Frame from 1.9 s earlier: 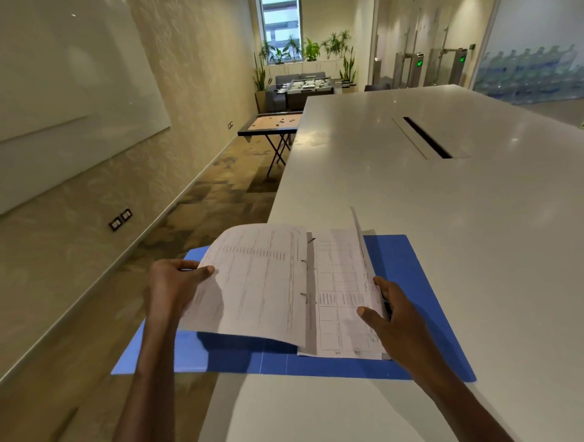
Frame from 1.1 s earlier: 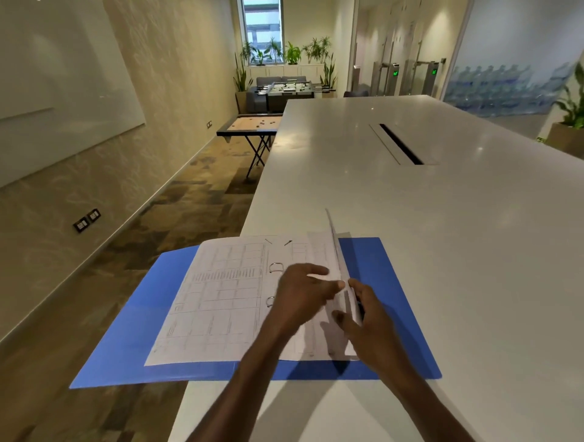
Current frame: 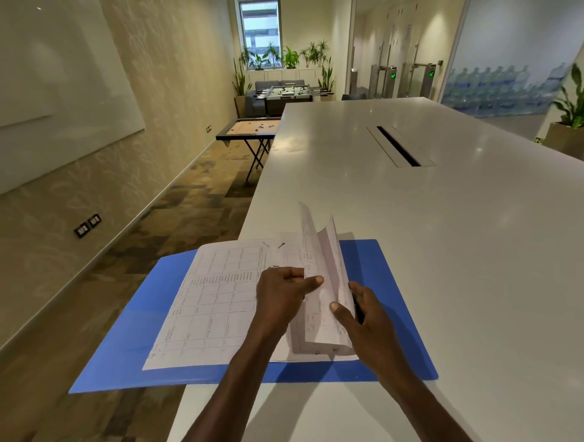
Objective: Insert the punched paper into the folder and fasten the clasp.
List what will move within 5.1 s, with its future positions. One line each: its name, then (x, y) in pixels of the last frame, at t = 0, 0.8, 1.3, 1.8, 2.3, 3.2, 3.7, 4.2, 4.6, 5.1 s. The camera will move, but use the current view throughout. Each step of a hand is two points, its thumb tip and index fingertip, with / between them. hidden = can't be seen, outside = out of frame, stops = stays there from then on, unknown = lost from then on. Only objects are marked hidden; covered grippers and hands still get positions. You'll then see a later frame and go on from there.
stapled punched paper sheets: (259, 299) (261, 298) (264, 301) (255, 301) (256, 302) (270, 286) (256, 299) (263, 301) (259, 302) (256, 303)
left hand: (321, 276)/(317, 276) (183, 285)/(172, 284) (196, 289)/(182, 293) (326, 277)/(313, 273) (334, 292)/(329, 292) (232, 248)/(233, 246) (166, 279)/(165, 279) (182, 309)/(167, 311) (248, 266)/(242, 267) (333, 289)/(333, 295)

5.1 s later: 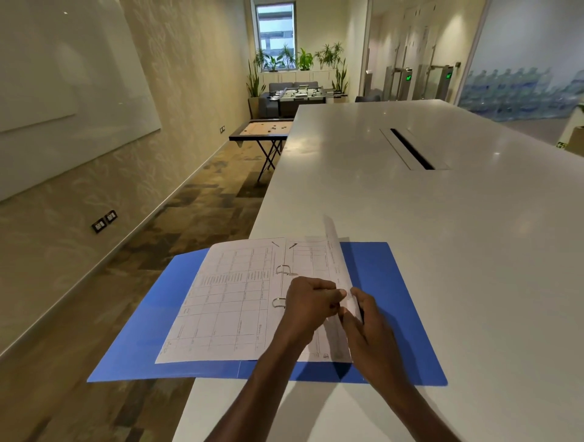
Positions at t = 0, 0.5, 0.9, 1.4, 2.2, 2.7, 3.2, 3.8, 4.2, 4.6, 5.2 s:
stapled punched paper sheets: (266, 301) (266, 299) (277, 297) (271, 293) (274, 299) (272, 301) (266, 300) (262, 297) (253, 281) (232, 298) (240, 299)
left hand: (342, 290)/(342, 296) (343, 283)/(335, 291) (306, 268)/(296, 267) (208, 269)/(204, 269) (194, 299)/(179, 295) (276, 263)/(270, 262) (355, 290)/(342, 299) (327, 274)/(315, 271) (238, 255)/(235, 252) (189, 286)/(180, 287) (224, 300)/(184, 310)
right hand: (342, 307)/(350, 290) (340, 307)/(349, 290) (339, 307)/(350, 287) (337, 308)/(349, 291) (337, 309)/(349, 291) (336, 309)/(350, 291) (339, 312)/(350, 292) (350, 301)/(360, 281) (347, 303)/(358, 282) (342, 302)/(356, 284) (343, 306)/(354, 286)

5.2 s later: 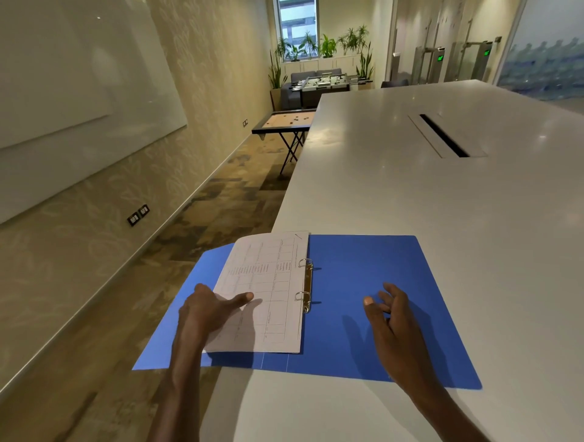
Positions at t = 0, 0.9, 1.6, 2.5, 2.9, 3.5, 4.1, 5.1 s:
blue ring binder: (308, 305) (308, 305) (308, 305) (308, 305) (308, 305) (308, 305) (308, 305) (290, 313)
stapled punched paper sheets: (263, 292) (266, 293) (266, 289) (276, 249) (343, 286) (366, 292) (360, 297) (359, 301)
left hand: (248, 292)/(210, 302) (256, 301)/(224, 307) (258, 298)/(225, 297) (266, 231)/(267, 246) (355, 240)/(356, 247) (384, 280)/(367, 283) (328, 277)/(319, 273) (180, 306)/(133, 346)
right hand: (367, 303)/(379, 281) (364, 300)/(377, 284) (363, 303)/(377, 284) (364, 303)/(377, 286) (393, 286)/(380, 294) (407, 285)/(412, 280) (408, 313)/(418, 303) (394, 316)/(418, 308)

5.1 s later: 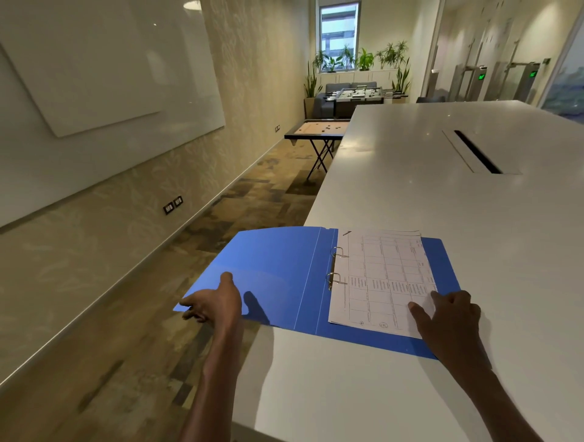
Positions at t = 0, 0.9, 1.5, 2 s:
blue ring binder: (324, 286) (382, 260) (394, 284) (389, 286)
left hand: (230, 272)/(187, 301) (341, 237)/(354, 228) (384, 288)/(372, 290) (386, 305)/(380, 285)
right hand: (416, 303)/(439, 299) (442, 298)/(443, 317) (480, 314)/(475, 305) (456, 337)/(451, 341)

